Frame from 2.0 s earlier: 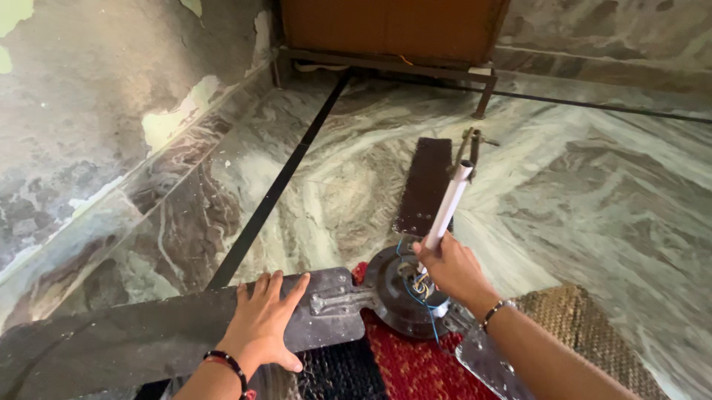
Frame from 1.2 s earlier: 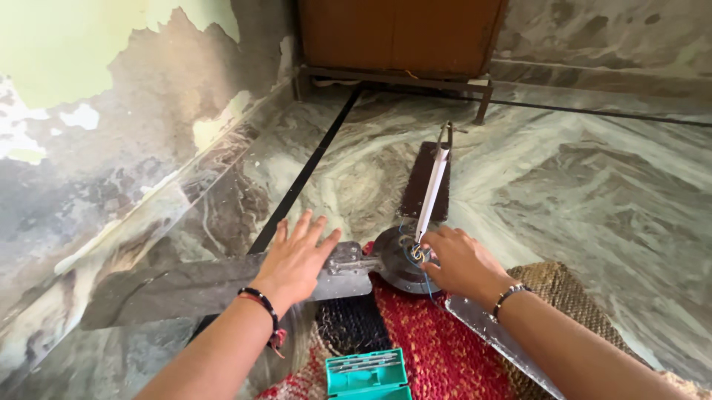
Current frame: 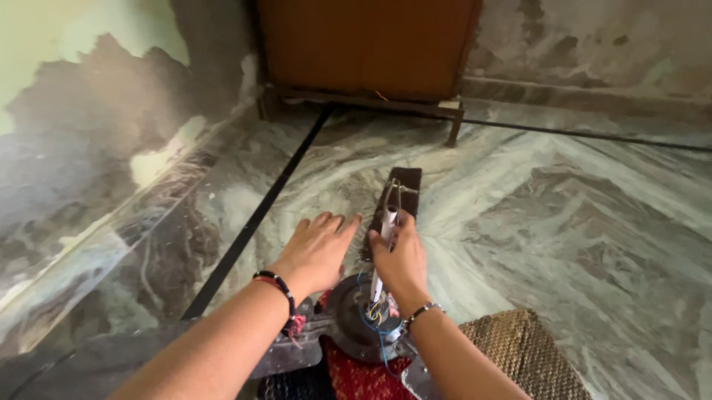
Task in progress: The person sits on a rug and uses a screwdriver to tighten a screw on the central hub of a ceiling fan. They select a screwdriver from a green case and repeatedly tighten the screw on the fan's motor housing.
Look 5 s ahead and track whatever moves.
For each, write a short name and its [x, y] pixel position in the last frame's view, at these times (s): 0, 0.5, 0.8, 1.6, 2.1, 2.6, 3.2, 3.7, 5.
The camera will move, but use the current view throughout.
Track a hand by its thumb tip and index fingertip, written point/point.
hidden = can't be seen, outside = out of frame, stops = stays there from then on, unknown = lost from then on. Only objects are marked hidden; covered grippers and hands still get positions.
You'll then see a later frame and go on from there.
dark three-blade ceiling fan: [369, 317] [375, 323] [407, 328] [489, 305] [440, 303] [422, 304] [413, 309] [408, 315] [406, 311]
multicolored woven rug: [373, 380] [373, 380] [373, 380] [373, 380] [373, 380] [373, 380] [373, 380] [373, 380] outside
left hand: [330, 267]/[353, 215] [388, 280]/[380, 238] [342, 315]/[341, 263] outside/[383, 295] [326, 377]/[351, 281] [302, 356]/[344, 273] [300, 361]/[336, 280] [296, 359]/[322, 293] [304, 377]/[308, 359]
right hand: [373, 235]/[399, 215] [392, 248]/[392, 250] [413, 241]/[415, 259] [504, 193]/[506, 208] [460, 190]/[463, 200] [430, 199]/[438, 213] [412, 212]/[418, 216] [398, 221]/[406, 227] [398, 294]/[437, 302]

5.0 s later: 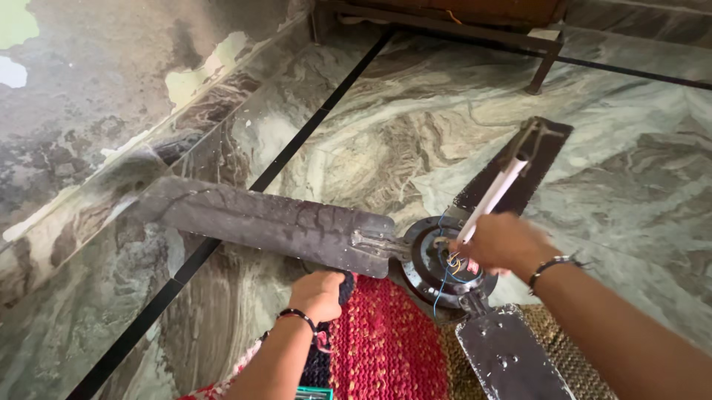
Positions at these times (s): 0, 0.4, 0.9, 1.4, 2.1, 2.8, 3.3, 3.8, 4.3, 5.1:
teal plastic screwdriver case: [315, 394] [315, 394] [315, 394] [315, 394] [305, 372] [335, 330] [335, 330] [315, 332] [281, 349] [254, 359]
multicolored woven rug: [384, 347] [392, 357] [382, 360] outside stops
left hand: [332, 304]/[338, 288] [336, 324]/[343, 315] [310, 283]/[310, 288] [290, 368]/[286, 349] [285, 338]/[289, 330] [318, 301]/[323, 296] [323, 300]/[325, 297] [299, 309]/[303, 307] [262, 308]/[265, 288] outside
right hand: [450, 249]/[492, 267] [457, 278]/[453, 253] [460, 283]/[450, 246] [380, 336]/[375, 308] [342, 362]/[333, 328] [358, 304]/[356, 295] [352, 313]/[349, 293] [336, 297]/[332, 294] [294, 317]/[278, 306] outside

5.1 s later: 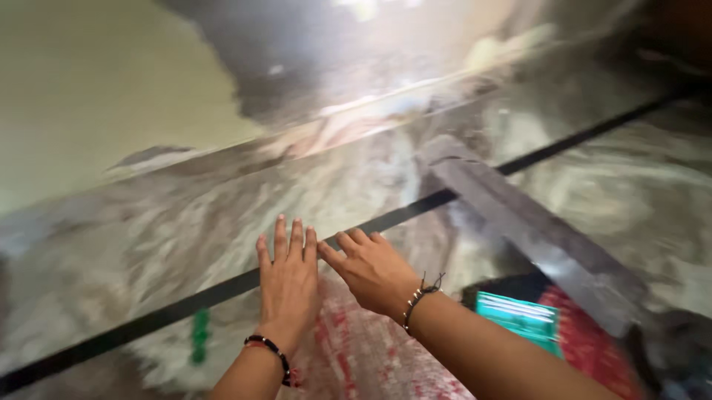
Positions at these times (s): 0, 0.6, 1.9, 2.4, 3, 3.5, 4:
green screwdriver handle: [200, 336] [200, 336] [293, 256] [403, 240] [525, 294] [521, 320] [519, 340]
left hand: [307, 271]/[310, 225] [169, 361]/[163, 309] [271, 273]/[271, 256] [390, 242]/[389, 212] [508, 294]/[515, 268] [490, 296]/[502, 291] [497, 335]/[497, 332]
right hand: [354, 272]/[320, 240] [215, 359]/[174, 329] [283, 297]/[264, 267] [422, 261]/[379, 226] [544, 315]/[542, 301] [531, 332]/[531, 317] [525, 351]/[523, 346]

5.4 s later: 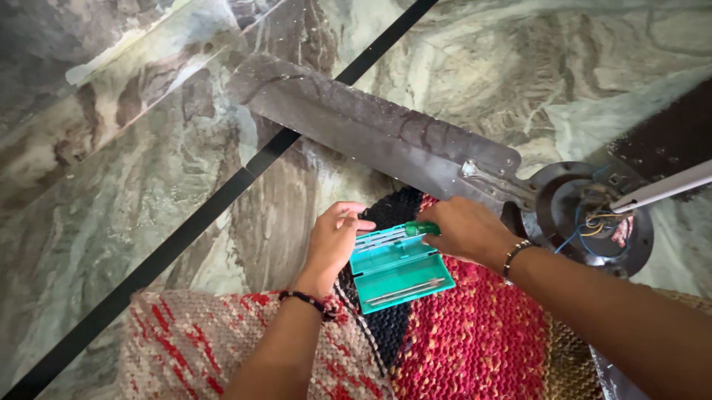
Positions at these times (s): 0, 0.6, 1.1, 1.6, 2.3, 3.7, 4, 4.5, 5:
green screwdriver handle: [422, 229] [405, 245] [408, 242] [411, 219] [412, 233] [399, 246] [401, 244] [405, 242] [421, 218]
left hand: [354, 215]/[364, 207] [350, 235]/[367, 215] [352, 232]/[364, 215] [350, 234]/[366, 221] [360, 227]/[363, 228] [363, 233]/[360, 239] [364, 232]/[363, 237] [360, 232]/[361, 238] [360, 237]/[357, 234]
right hand: [426, 243]/[422, 231] [425, 232]/[425, 234] [428, 246]/[428, 235] [422, 228]/[411, 214] [424, 236]/[426, 231] [421, 240]/[416, 240] [406, 244]/[414, 249] [428, 237]/[429, 239] [427, 231]/[433, 230]

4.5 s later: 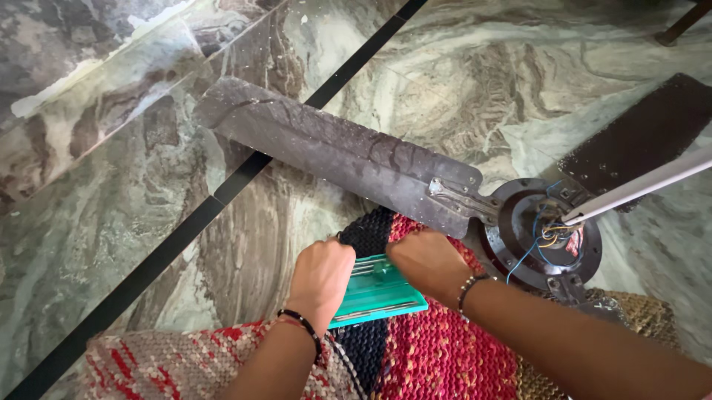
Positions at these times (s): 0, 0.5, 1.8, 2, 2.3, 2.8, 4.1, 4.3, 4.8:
green screwdriver handle: [382, 266] [396, 241] [393, 244] [387, 277] [392, 276] [406, 251] hidden hidden hidden
left hand: [337, 259]/[338, 265] [337, 264]/[334, 261] [329, 260]/[332, 261] [333, 263]/[334, 251] [333, 271]/[334, 248] [334, 262]/[338, 249] [364, 239]/[368, 225] [366, 241]/[366, 220] [369, 244]/[366, 211]
right hand: [403, 259]/[405, 261] [403, 253]/[408, 251] [386, 266]/[391, 266] [393, 289]/[394, 268] [393, 289]/[394, 266] [408, 259]/[418, 228] [379, 233]/[378, 229] [375, 237]/[375, 231] [375, 239]/[385, 234]

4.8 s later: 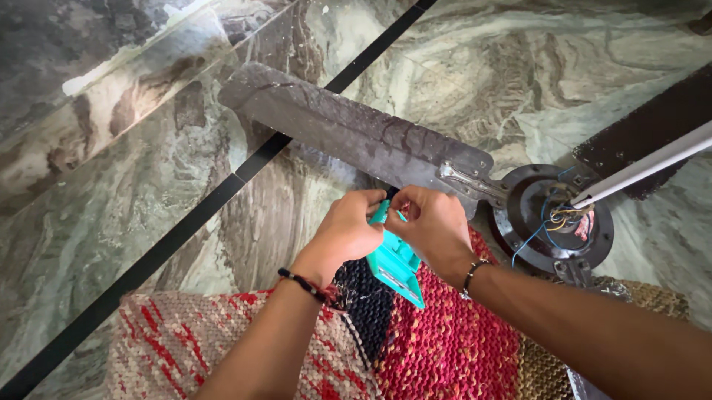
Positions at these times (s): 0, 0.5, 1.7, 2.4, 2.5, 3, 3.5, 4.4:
teal plastic screwdriver case: [395, 261] [390, 261] [395, 256] [394, 257] [392, 257] [384, 254] [399, 247] [346, 253]
thin metal screwdriver bit: hidden hidden hidden hidden hidden [397, 225] [401, 213] [408, 192]
left hand: [382, 223]/[380, 192] [375, 224]/[379, 202] [386, 215]/[388, 195] [389, 209]/[390, 202] [387, 210]/[387, 204] [363, 208]/[367, 204] [371, 209]/[373, 200] [313, 227]/[314, 209]
right hand: [387, 217]/[397, 213] [392, 215]/[400, 208] [406, 214]/[409, 208] [409, 220]/[404, 213] [409, 223]/[405, 215] [423, 242]/[422, 233] [442, 229]/[441, 221] [423, 213]/[424, 218]

